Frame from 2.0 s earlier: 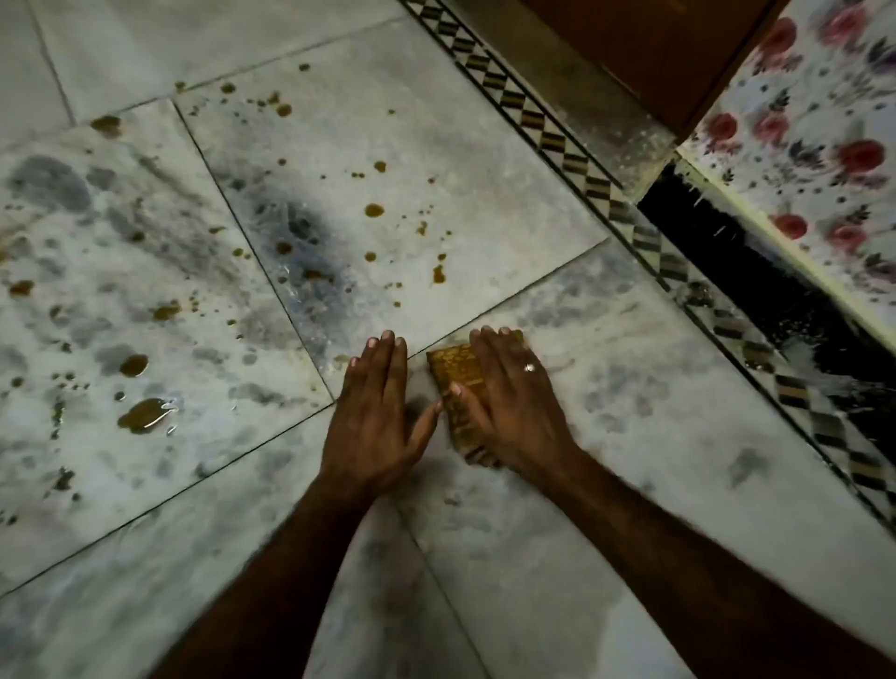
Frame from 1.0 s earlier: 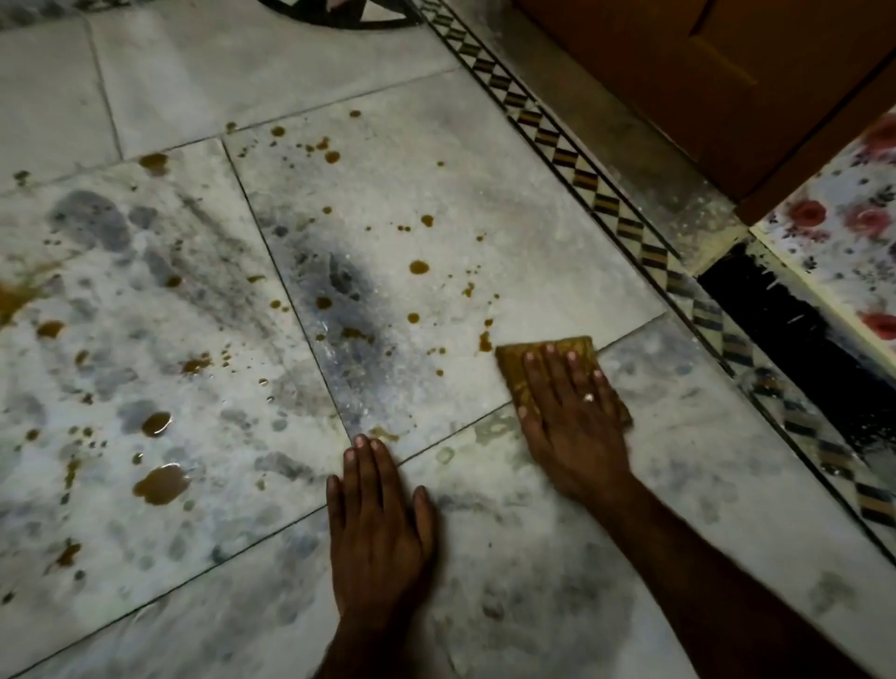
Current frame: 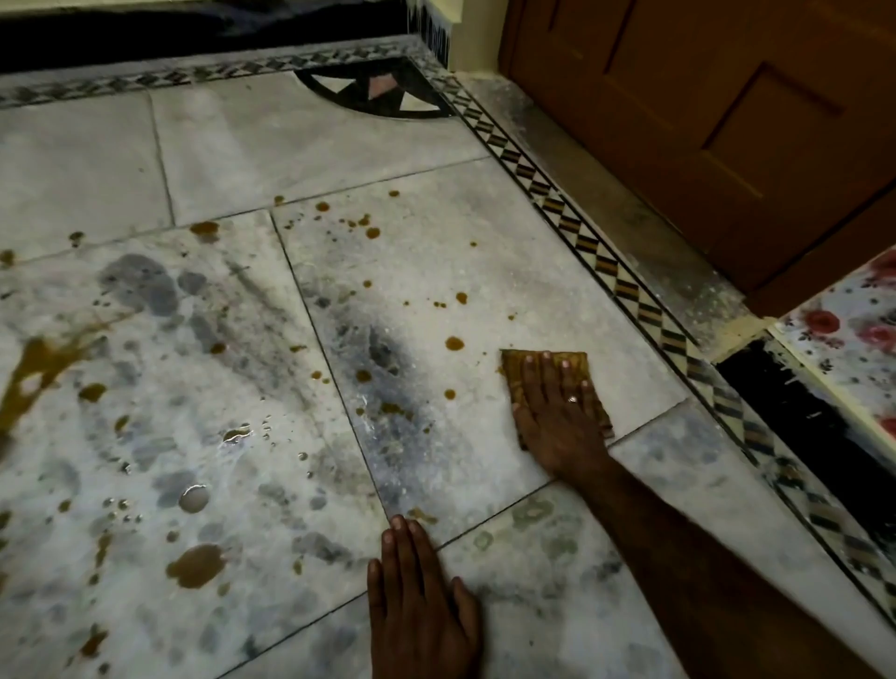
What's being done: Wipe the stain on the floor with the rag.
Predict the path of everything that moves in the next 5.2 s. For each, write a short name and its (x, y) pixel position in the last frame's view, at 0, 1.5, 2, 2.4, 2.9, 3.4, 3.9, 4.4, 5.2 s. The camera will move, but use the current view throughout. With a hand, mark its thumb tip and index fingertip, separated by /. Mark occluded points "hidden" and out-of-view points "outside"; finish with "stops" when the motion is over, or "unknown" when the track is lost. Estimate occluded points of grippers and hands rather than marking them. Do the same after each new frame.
yellow-brown patterned rag: (556, 398) (474, 524) (429, 444) (480, 432) (547, 392) (438, 479) (346, 516) (265, 554) (215, 576)
left hand: (453, 586)/(411, 532) (388, 516)/(363, 469) (390, 515)/(362, 470) (392, 515)/(366, 470) (391, 515)/(367, 470) (363, 522)/(337, 476) (259, 582)/(226, 537) (186, 622)/(149, 575) outside
right hand: (520, 407)/(532, 372) (461, 555)/(440, 497) (406, 470)/(396, 418) (453, 443)/(451, 394) (526, 399)/(529, 359) (421, 509)/(401, 463) (321, 556)/(305, 497) (238, 593)/(222, 530) (187, 613)/(168, 549)

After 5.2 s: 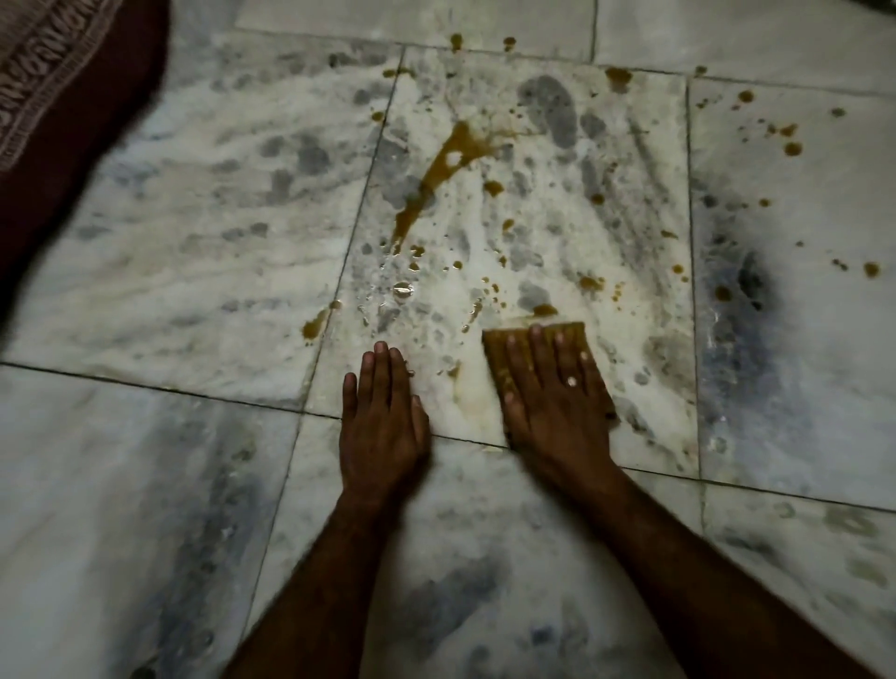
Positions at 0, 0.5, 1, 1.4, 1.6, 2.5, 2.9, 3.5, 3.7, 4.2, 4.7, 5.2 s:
yellow-brown patterned rag: (547, 381) (496, 367) (473, 353) (363, 349) (395, 335) (364, 294) (367, 299) (380, 292) (392, 303) (394, 247) (390, 220) (384, 191)
left hand: (411, 398)/(388, 352) (357, 397)/(331, 357) (325, 394)/(296, 362) (294, 368)/(261, 337) (287, 374)/(250, 336) (307, 357)/(282, 329) (319, 331)/(302, 313) (325, 325)/(307, 286) (320, 311)/(310, 280) (332, 282)/(311, 253) (329, 254)/(315, 235) (332, 211)/(318, 182)
right hand: (519, 393)/(521, 340) (470, 388)/(459, 337) (447, 374)/(434, 324) (342, 391)/(315, 343) (377, 364)/(350, 319) (348, 329)/(330, 292) (344, 316)/(339, 282) (350, 321)/(333, 277) (368, 330)/(353, 280) (364, 260)/(361, 218) (359, 231)/(354, 190) (352, 196)/(350, 159)

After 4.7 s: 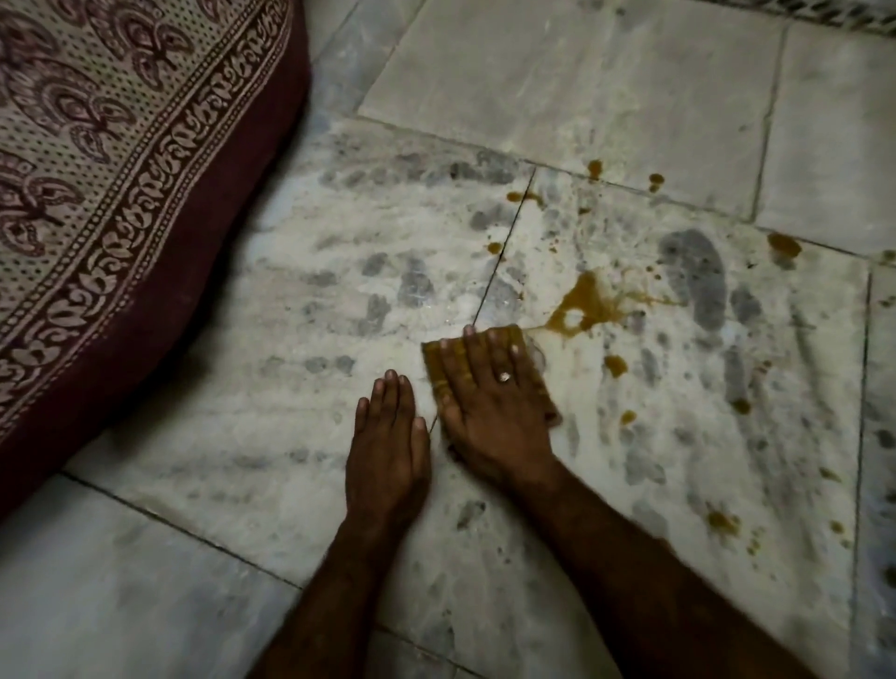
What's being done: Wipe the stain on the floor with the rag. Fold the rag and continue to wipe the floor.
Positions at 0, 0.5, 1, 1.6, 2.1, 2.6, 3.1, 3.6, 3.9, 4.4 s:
yellow-brown patterned rag: (490, 384) (488, 345) (515, 333) (501, 341) (519, 426) (522, 427) (522, 385) (540, 386) (530, 325) (549, 371)
left hand: (417, 420)/(403, 382) (429, 369)/(418, 325) (443, 368)/(428, 331) (453, 369)/(442, 327) (476, 400)/(467, 366) (494, 445)/(513, 376) (514, 372)/(528, 358) (482, 338)/(522, 324) (526, 330)/(518, 260) (519, 360)/(475, 287)
right hand: (453, 390)/(456, 340) (452, 346)/(456, 300) (480, 338)/(483, 293) (467, 349)/(468, 302) (545, 490)/(523, 412) (550, 374)/(543, 360) (584, 308)/(575, 274) (591, 302)/(604, 285) (584, 322)/(626, 250) (594, 367)/(594, 302)

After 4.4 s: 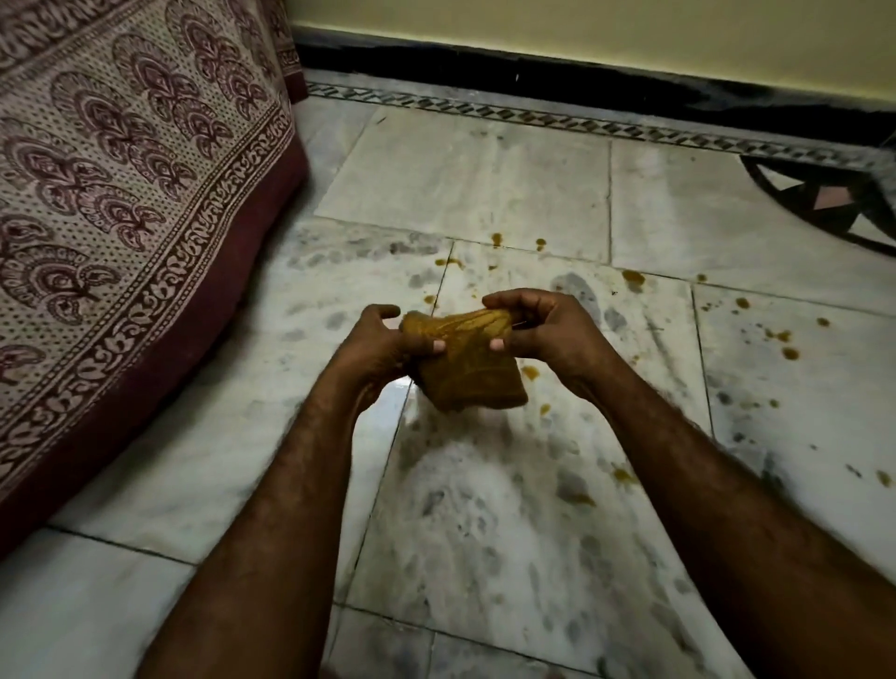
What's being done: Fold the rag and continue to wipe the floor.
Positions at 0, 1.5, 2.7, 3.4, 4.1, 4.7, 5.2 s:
yellow-brown patterned rag: (466, 358) (529, 388) (603, 499) (667, 476) (658, 446) (691, 436) (721, 489)
left hand: (444, 351)/(411, 312) (470, 401)/(461, 369) (503, 471)/(496, 424) (579, 477)/(568, 435) (591, 405)/(587, 372) (591, 407)/(589, 369) (634, 440)/(629, 404)
right hand: (493, 350)/(485, 307) (502, 384)/(514, 347) (579, 514)/(572, 463) (640, 475)/(650, 431) (632, 454)/(638, 409) (665, 438)/(673, 400) (697, 487)/(711, 448)

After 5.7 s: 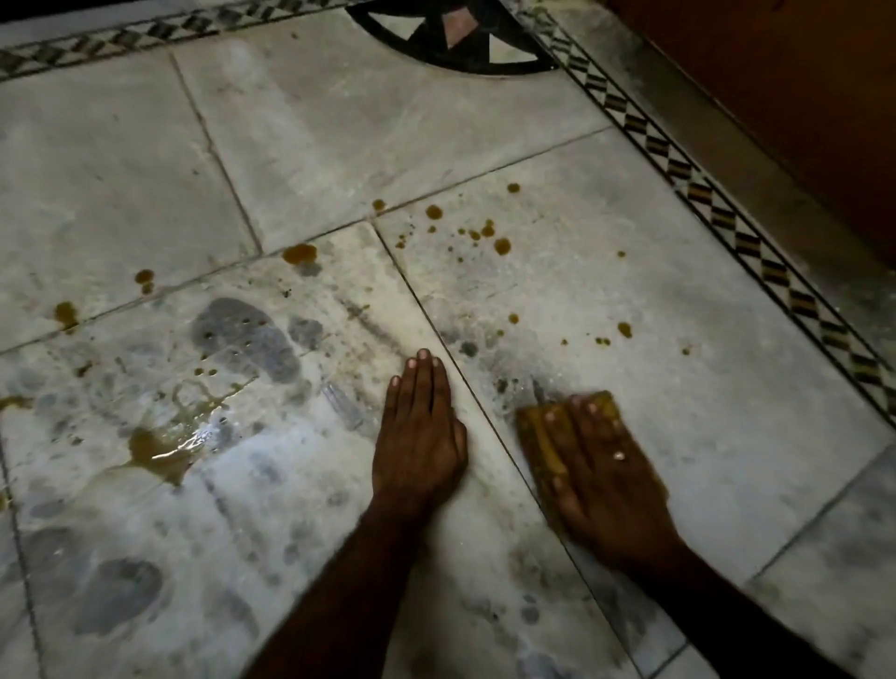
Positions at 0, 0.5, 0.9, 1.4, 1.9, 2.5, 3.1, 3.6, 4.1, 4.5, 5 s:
yellow-brown patterned rag: (587, 461) (565, 439) (579, 350) (598, 339) (637, 274) (563, 338) (564, 337) (579, 268) (557, 266) (544, 270) (493, 262)
left hand: (450, 421)/(432, 368) (470, 404)/(449, 352) (504, 382)/(483, 332) (512, 369)/(494, 331) (513, 345)/(495, 301) (510, 350)/(485, 311) (516, 340)/(486, 313) (503, 322)/(475, 290) (460, 300)/(437, 260) (455, 302)/(429, 264) (438, 294)/(411, 265)
right hand: (559, 472)/(554, 420) (541, 454)/(532, 402) (548, 349)/(554, 303) (566, 339)/(573, 295) (606, 266)/(619, 234) (529, 362)/(528, 303) (531, 362)/(530, 307) (553, 270)/(554, 228) (539, 265)/(536, 227) (529, 277)/(519, 236) (483, 277)/(461, 238)

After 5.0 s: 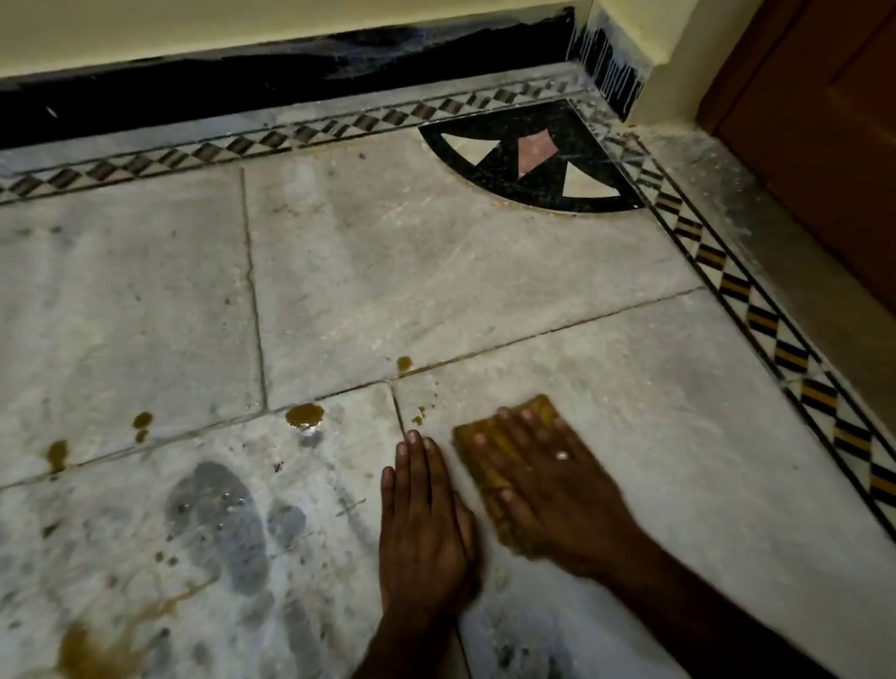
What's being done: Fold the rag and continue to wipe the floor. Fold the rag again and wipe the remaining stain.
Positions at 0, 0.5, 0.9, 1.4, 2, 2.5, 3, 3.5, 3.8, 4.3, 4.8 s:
yellow-brown patterned rag: (525, 469) (457, 442) (420, 432) (382, 501) (439, 628) outside outside (228, 651) (212, 648) outside outside
left hand: (450, 501)/(426, 450) (420, 509)/(389, 462) (392, 521)/(363, 478) (342, 617)/(313, 554) outside/(355, 636) outside/(390, 674) outside/(293, 625) (201, 641)/(215, 638) (181, 646)/(189, 626) (81, 665)/(202, 648) (134, 639)/(178, 589)
right hand: (509, 483)/(490, 430) (439, 466)/(416, 419) (391, 447)/(375, 400) (352, 521)/(335, 469) outside/(367, 607) outside/(385, 654) outside/(339, 625) outside/(267, 484) outside/(211, 518) (291, 556)/(211, 551) outside/(245, 642)

